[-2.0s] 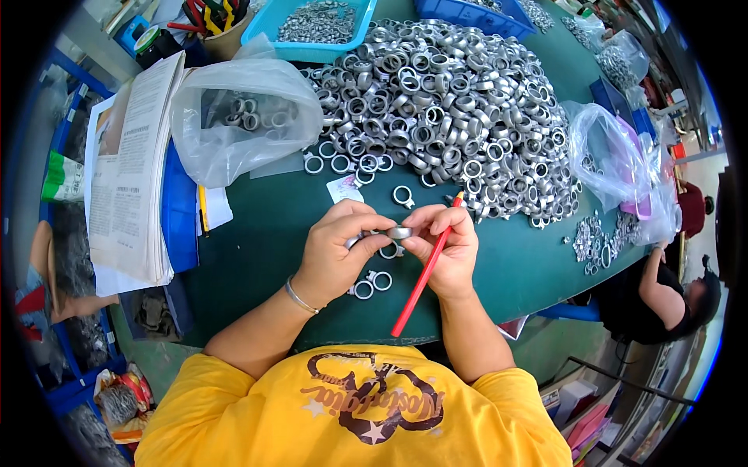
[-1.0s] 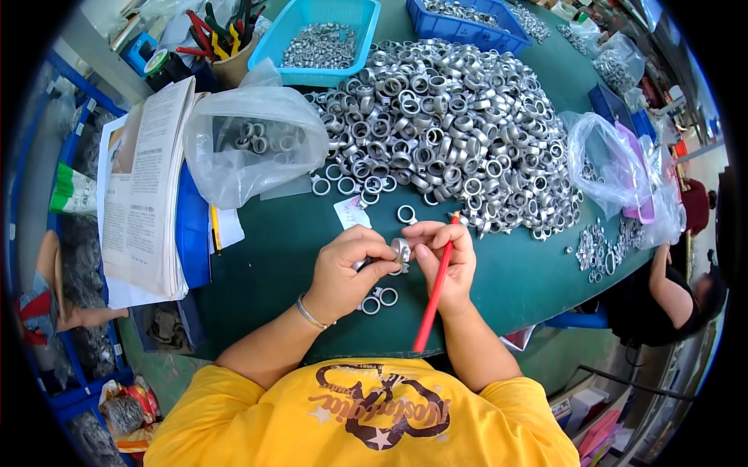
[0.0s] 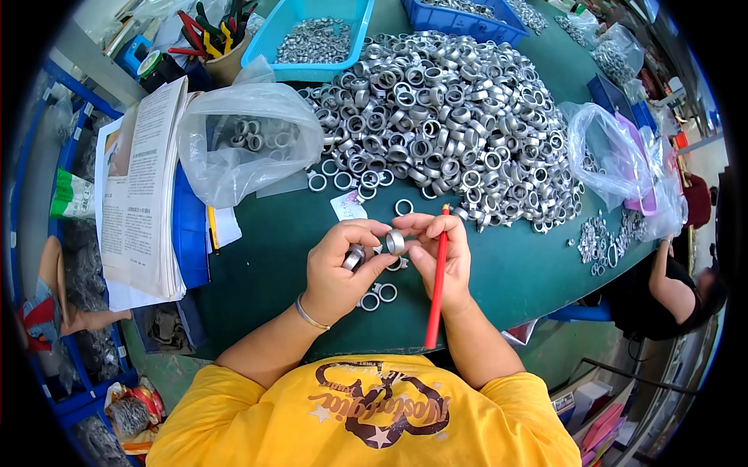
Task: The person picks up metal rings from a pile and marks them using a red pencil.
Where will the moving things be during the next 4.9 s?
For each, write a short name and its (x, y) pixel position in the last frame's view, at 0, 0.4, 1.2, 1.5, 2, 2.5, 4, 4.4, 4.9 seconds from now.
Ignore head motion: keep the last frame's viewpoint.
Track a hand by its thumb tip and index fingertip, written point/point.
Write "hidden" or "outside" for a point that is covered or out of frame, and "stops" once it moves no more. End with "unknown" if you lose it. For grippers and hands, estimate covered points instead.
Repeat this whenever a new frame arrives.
red pencil: (438, 278) (441, 276) (426, 283) (426, 279) (418, 291) (426, 262) (434, 296) (405, 237) (389, 223)
bunch of metal rings: (353, 257) (353, 257) (348, 247) (346, 246) (362, 259) (364, 249) (377, 270) (340, 262) (332, 243)
silver metal ring: (395, 242) (396, 243) (391, 237) (391, 238) (379, 246) hidden hidden hidden hidden
silver metal ring: (404, 208) (404, 208) (404, 208) (404, 208) (404, 208) (399, 226) (412, 261) hidden hidden
silver metal ring: (369, 179) (369, 179) (369, 179) (369, 179) (369, 179) (369, 179) (369, 179) (369, 179) (379, 192)
left hand: (391, 258)/(374, 245) (392, 253)/(380, 233) (375, 231)/(380, 223) (374, 234)/(376, 225) (372, 229)/(378, 223) (376, 230)/(373, 230) (406, 271)/(404, 256) (345, 238)/(353, 231) (354, 236)/(353, 234)
right hand: (406, 254)/(430, 235) (411, 250)/(426, 237) (402, 252)/(424, 248) (402, 251)/(430, 243) (398, 253)/(420, 259) (408, 232)/(429, 225) (412, 273)/(440, 275) (395, 204)/(408, 205) (385, 203)/(400, 200)

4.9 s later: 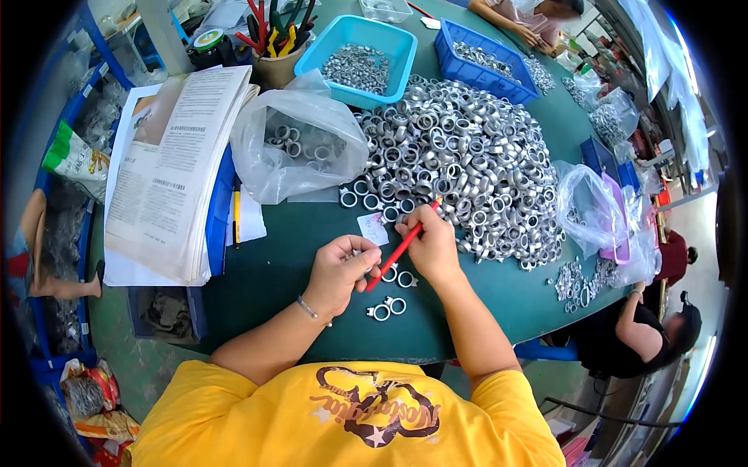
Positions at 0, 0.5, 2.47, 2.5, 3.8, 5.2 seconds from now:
red pencil: (403, 246) (418, 304) (419, 309) (418, 310) (443, 310) (401, 247)
bunch of metal rings: (355, 256) (368, 274) (375, 290) (375, 290) (365, 276) (358, 268)
silver metal ring: (401, 218) (398, 267) (407, 286) (406, 285) (408, 275) hidden
left hand: (378, 253)/(375, 251) (397, 283)/(392, 273) (405, 300)/(401, 290) (404, 300)/(400, 289) (392, 279)/(392, 270) (357, 240)/(362, 247)
right hand: (401, 229)/(416, 228) (410, 281)/(418, 291) (410, 285)/(426, 290) (410, 284)/(426, 290) (421, 283)/(444, 279) (403, 229)/(409, 228)

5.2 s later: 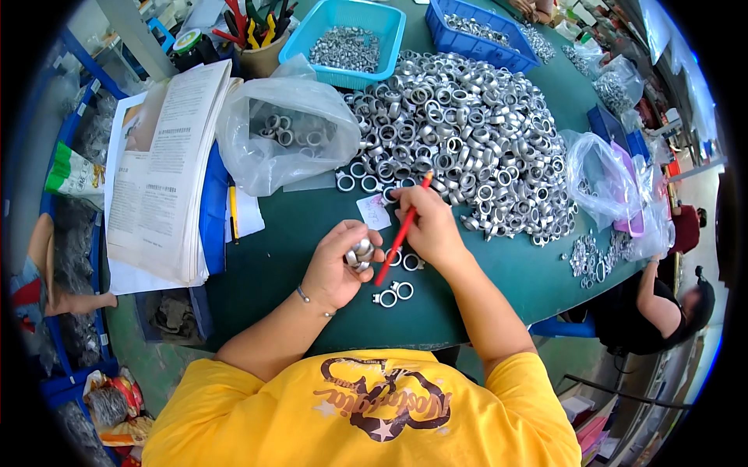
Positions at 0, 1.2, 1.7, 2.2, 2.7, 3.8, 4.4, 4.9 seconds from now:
red pencil: (403, 229) (430, 283) (428, 290) (443, 286) (445, 285) (446, 285) (442, 283) (417, 225)
bunch of metal rings: (359, 255) (363, 254) (363, 259) (367, 266) (363, 270) (360, 268) (366, 269) (364, 255)
silver metal ring: (390, 195) (395, 248) (399, 253) (403, 261) (404, 262) (402, 255) (405, 258) hidden
left hand: (355, 226)/(362, 232) (389, 256)/(392, 240) (390, 264)/(386, 247) (397, 270)/(392, 253) (394, 267)/(392, 257) (389, 263)/(387, 259) (393, 265)/(390, 258) (360, 228)/(370, 228)
right hand: (404, 210)/(410, 209) (413, 256)/(433, 253) (409, 267)/(433, 264) (414, 263)/(430, 255) (415, 262)/(427, 255) (417, 256)/(430, 252) (417, 249)/(428, 251) (412, 204)/(424, 204)

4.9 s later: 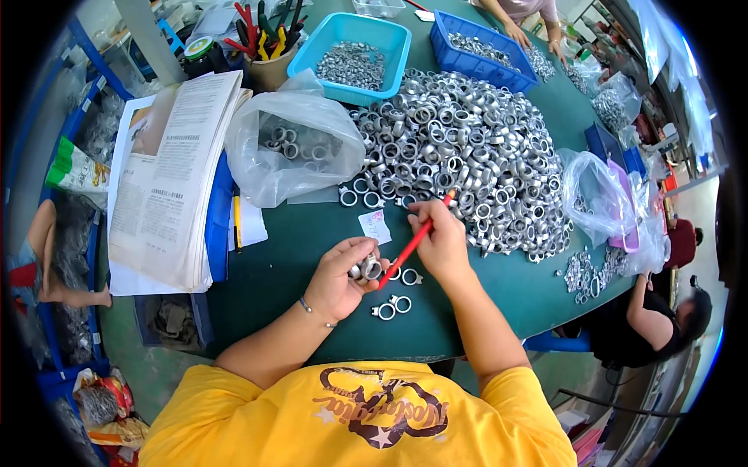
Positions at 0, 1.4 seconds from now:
red pencil: (416, 241) (430, 295)
bunch of metal rings: (365, 269) (374, 281)
silver metal ring: (409, 202) (403, 270)
left hand: (362, 242)/(371, 243) (401, 290)/(399, 279)
right hand: (412, 221)/(424, 220) (415, 275)/(433, 277)

